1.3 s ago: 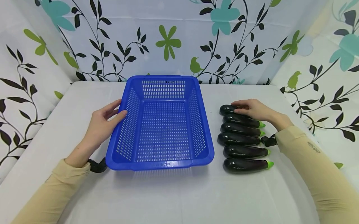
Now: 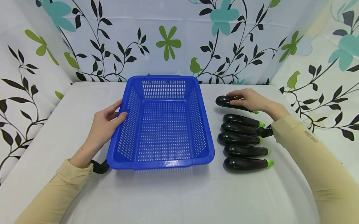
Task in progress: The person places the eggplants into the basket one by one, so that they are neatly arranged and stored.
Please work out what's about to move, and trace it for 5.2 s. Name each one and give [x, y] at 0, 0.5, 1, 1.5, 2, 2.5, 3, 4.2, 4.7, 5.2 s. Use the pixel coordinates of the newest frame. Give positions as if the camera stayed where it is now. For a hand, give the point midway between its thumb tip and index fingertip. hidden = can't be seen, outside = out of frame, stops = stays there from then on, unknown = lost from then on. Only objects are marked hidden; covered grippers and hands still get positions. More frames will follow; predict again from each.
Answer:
dark purple eggplant: [234, 103] [231, 96] [226, 88] [218, 83] [198, 80] [175, 82] [166, 87] [162, 103] stops
right hand: [226, 99] [222, 93] [217, 84] [208, 80] [188, 76] [165, 79] [154, 84] [151, 101] stops

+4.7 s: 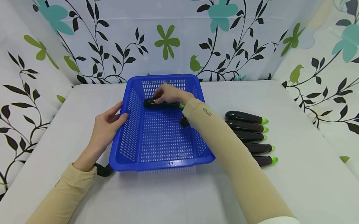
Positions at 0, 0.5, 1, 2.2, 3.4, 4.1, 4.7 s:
right hand: [152, 99] [152, 98] [151, 96] [180, 72] [215, 87] [232, 103] [240, 111]

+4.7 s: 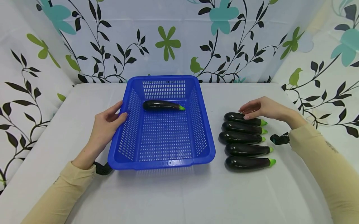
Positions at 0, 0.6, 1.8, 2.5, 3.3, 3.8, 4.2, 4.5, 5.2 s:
dark purple eggplant: [243, 119] [243, 119] [243, 118] [242, 115] [237, 103] [231, 95] [221, 90] [216, 89] [195, 85]
left hand: [122, 107] [122, 107] [122, 107] [122, 107] [121, 102] [126, 97] stops
right hand: [238, 113] [239, 116] [238, 116] [237, 112] [232, 101] [225, 94] [214, 89] [210, 88] [190, 83]

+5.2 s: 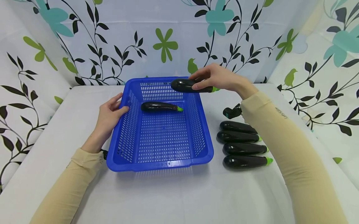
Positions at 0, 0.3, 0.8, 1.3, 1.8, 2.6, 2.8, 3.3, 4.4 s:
dark purple eggplant: [193, 86] [183, 85] [167, 90] [156, 97] [158, 107] [164, 114] [164, 114] stops
right hand: [188, 85] [178, 82] [162, 88] [150, 95] [152, 105] [157, 112] [157, 112] [159, 111] [161, 108]

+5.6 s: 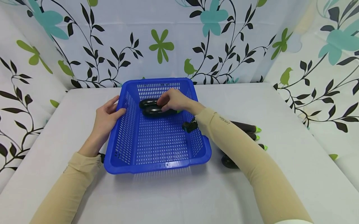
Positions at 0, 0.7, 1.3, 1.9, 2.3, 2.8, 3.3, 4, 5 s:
right hand: [157, 107] [155, 103] [153, 99] [159, 93] [172, 89] [196, 98] [220, 110] [232, 122] [230, 125]

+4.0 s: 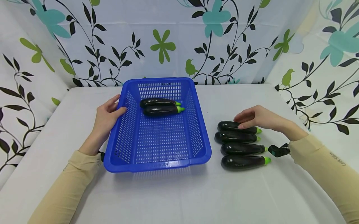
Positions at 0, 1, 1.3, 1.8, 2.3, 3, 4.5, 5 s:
dark purple eggplant: [238, 127] [237, 127] [238, 127] [236, 126] [234, 124] [230, 117] [209, 105] [203, 103]
right hand: [233, 123] [231, 125] [231, 126] [231, 124] [230, 122] [226, 113] [207, 100] [199, 100]

